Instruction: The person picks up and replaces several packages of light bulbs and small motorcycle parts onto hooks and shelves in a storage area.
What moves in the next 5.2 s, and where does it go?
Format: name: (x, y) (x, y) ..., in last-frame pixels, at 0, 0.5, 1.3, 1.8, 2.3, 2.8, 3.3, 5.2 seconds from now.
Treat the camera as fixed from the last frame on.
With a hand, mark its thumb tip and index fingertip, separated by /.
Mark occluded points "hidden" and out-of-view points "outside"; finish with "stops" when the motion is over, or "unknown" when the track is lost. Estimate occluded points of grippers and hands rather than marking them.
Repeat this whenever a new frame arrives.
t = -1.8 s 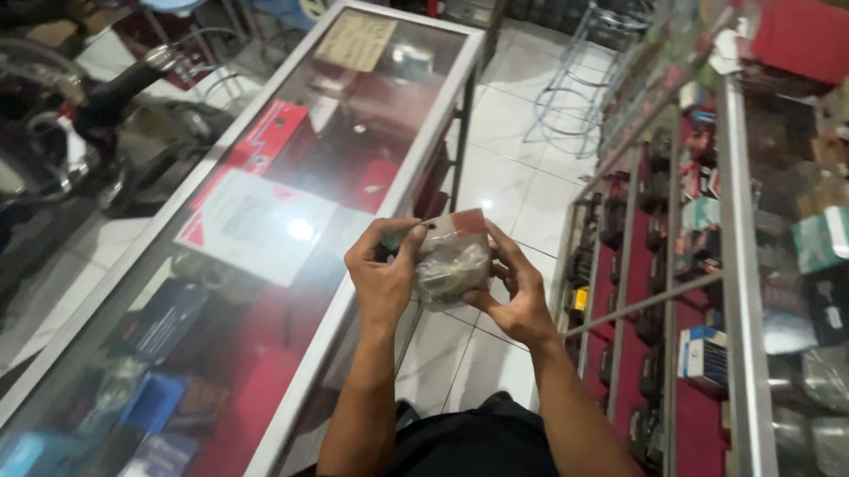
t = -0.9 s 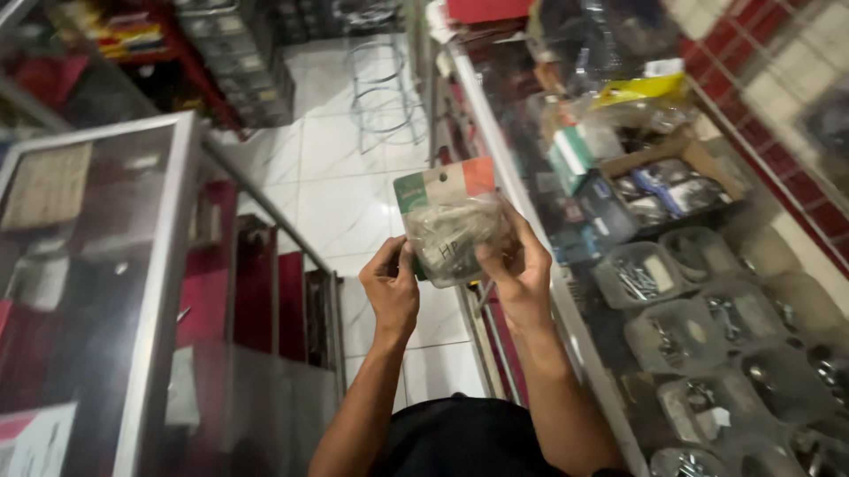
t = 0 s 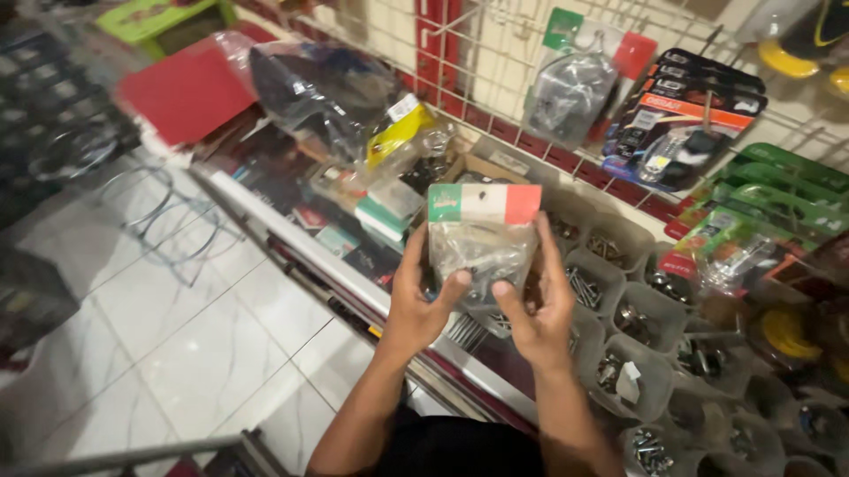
clear parts bag with green, white and red header: (483, 245) (534, 134) (560, 86) (570, 89) (582, 90) (582, 90) (589, 96) (635, 67)
black and orange Osram LED bulb pack: (677, 139) (677, 139) (677, 139) (677, 139) (677, 139) (688, 132) (690, 136) (707, 146)
left hand: (469, 273)/(442, 217) (493, 165)/(485, 96) (517, 103)/(524, 50) (537, 111)/(525, 53) (550, 125)/(540, 67) (602, 117)/(599, 75) (590, 139)/(556, 65) unknown
right hand: (499, 280)/(539, 216) (527, 173)/(616, 117) (548, 125)/(623, 80) (560, 132)/(625, 94) (622, 176)/(667, 149) (640, 145)/(753, 124) (634, 152)/(742, 121) (670, 175)/(746, 137)

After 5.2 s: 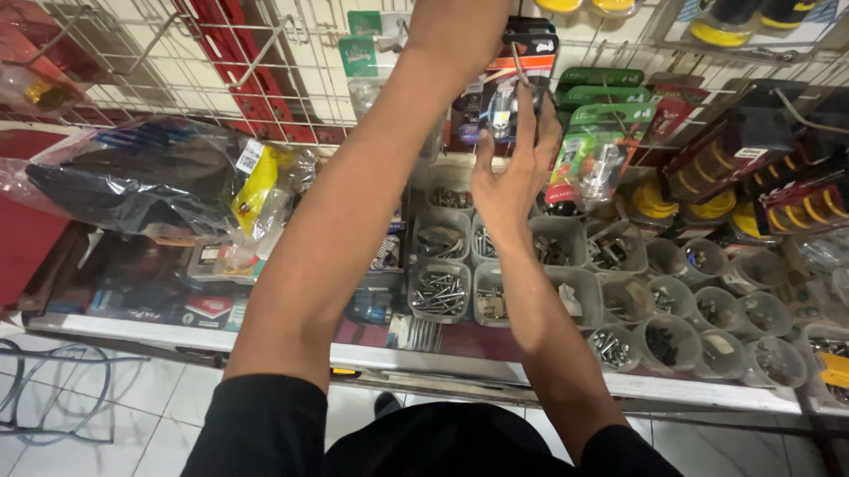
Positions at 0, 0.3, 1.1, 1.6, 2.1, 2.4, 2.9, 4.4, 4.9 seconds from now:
right hand: (487, 137)/(524, 84) (488, 133)/(525, 77) (481, 143)/(529, 91) (478, 149)/(534, 100) (473, 160)/(531, 111) (474, 153)/(542, 106) (466, 140)/(553, 90) (464, 143)/(539, 97) (462, 170)/(536, 122)

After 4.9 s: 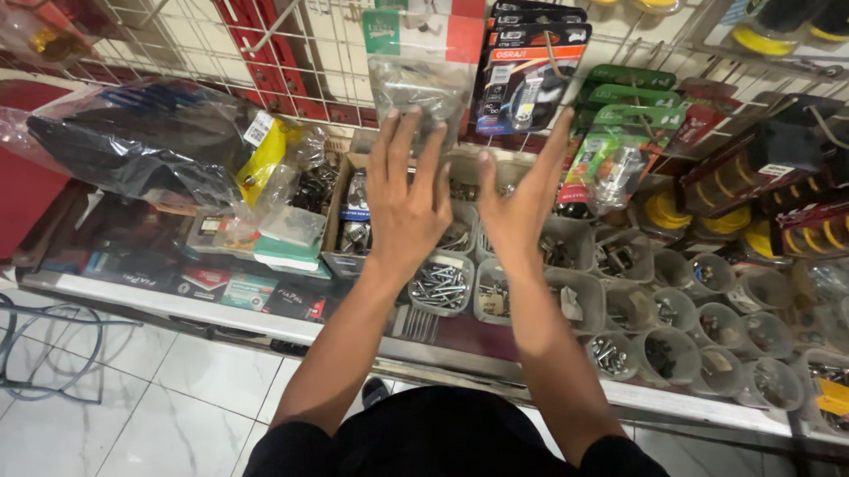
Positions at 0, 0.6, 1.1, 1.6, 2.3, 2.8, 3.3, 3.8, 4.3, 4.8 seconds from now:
left hand: (441, 165)/(439, 127) (441, 191)/(432, 149) (428, 301)/(404, 265) outside outside unknown
right hand: (485, 156)/(569, 112) (582, 207)/(606, 173) (506, 299)/(517, 259) outside outside unknown

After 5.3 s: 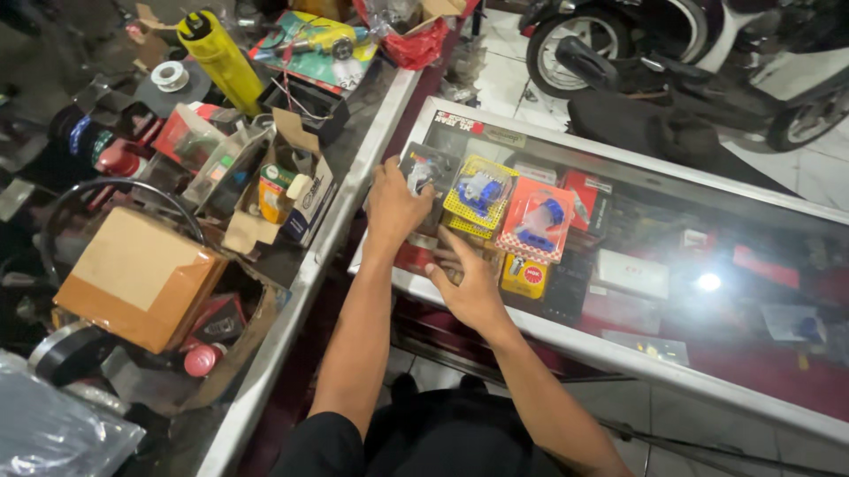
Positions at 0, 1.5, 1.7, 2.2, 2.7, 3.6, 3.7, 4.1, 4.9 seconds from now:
small black blister pack of metal parts: (423, 179) (807, 345) (825, 374) outside outside outside outside hidden hidden
left hand: (432, 187)/(399, 157) (762, 311)/(756, 325) (762, 341)/(772, 361) (724, 474)/outside outside outside outside outside unknown
right hand: (430, 267)/(445, 226) (753, 382)/(766, 371) (780, 416)/(797, 396) outside outside outside outside unknown

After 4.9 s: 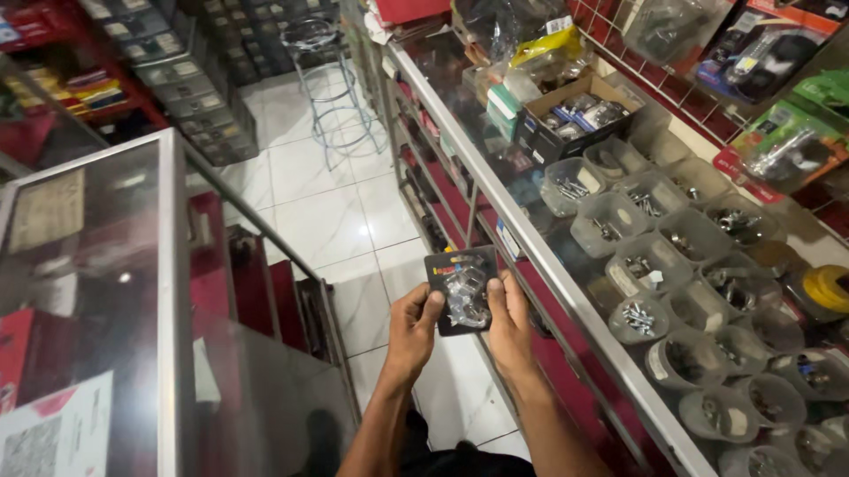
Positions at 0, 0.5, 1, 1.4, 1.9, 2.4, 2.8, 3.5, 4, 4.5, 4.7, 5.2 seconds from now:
small black blister pack of metal parts: (463, 290) (427, 190) (410, 139) (416, 97) (456, 53) (490, 23) outside outside outside outside outside outside
left hand: (441, 291)/(453, 301) (406, 185)/(420, 191) (394, 139)/(407, 144) (401, 92)/(412, 99) (441, 45)/(441, 62) (473, 13)/(465, 32) outside outside outside outside outside outside
right hand: (495, 280)/(481, 275) (451, 183)/(453, 171) (426, 133)/(424, 128) (432, 91)/(430, 90) (469, 50)/(471, 53) (501, 25)/(506, 27) outside outside outside outside outside outside

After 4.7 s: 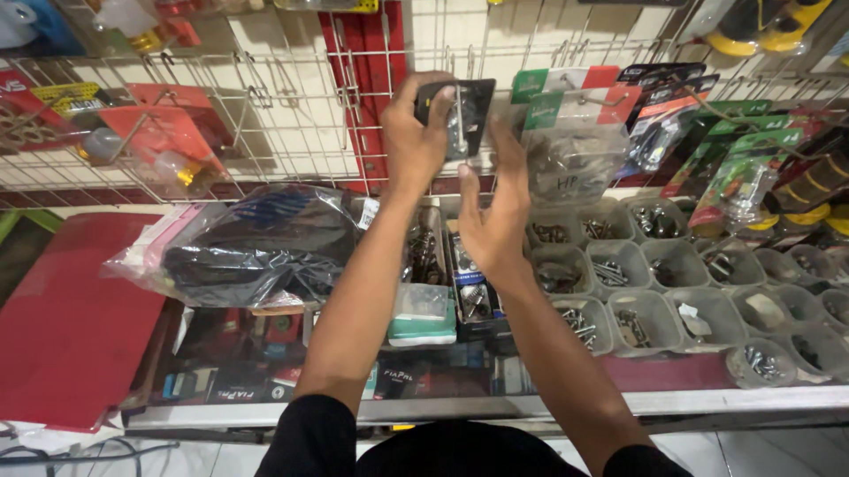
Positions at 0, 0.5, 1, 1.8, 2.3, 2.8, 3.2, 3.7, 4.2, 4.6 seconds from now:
small black blister pack of metal parts: (454, 119) (467, 108) (474, 102) (472, 108) (472, 108) (469, 109) (471, 106) (466, 108) (468, 107) (474, 101)
left hand: (450, 89)/(444, 82) (463, 108)/(463, 77) (466, 98)/(472, 70) (464, 94)/(469, 71) (453, 95)/(467, 72) (459, 94)/(465, 75) (452, 104)/(465, 73) (450, 118)/(450, 95) (445, 117)/(456, 75) (460, 96)/(465, 70)
right hand: (468, 167)/(495, 121) (462, 143)/(464, 117) (478, 137)/(475, 116) (452, 156)/(473, 100) (459, 154)/(472, 102) (461, 151)/(474, 113) (461, 149)/(477, 113) (460, 149)/(477, 103) (461, 151)/(478, 101) (462, 140)/(468, 98)

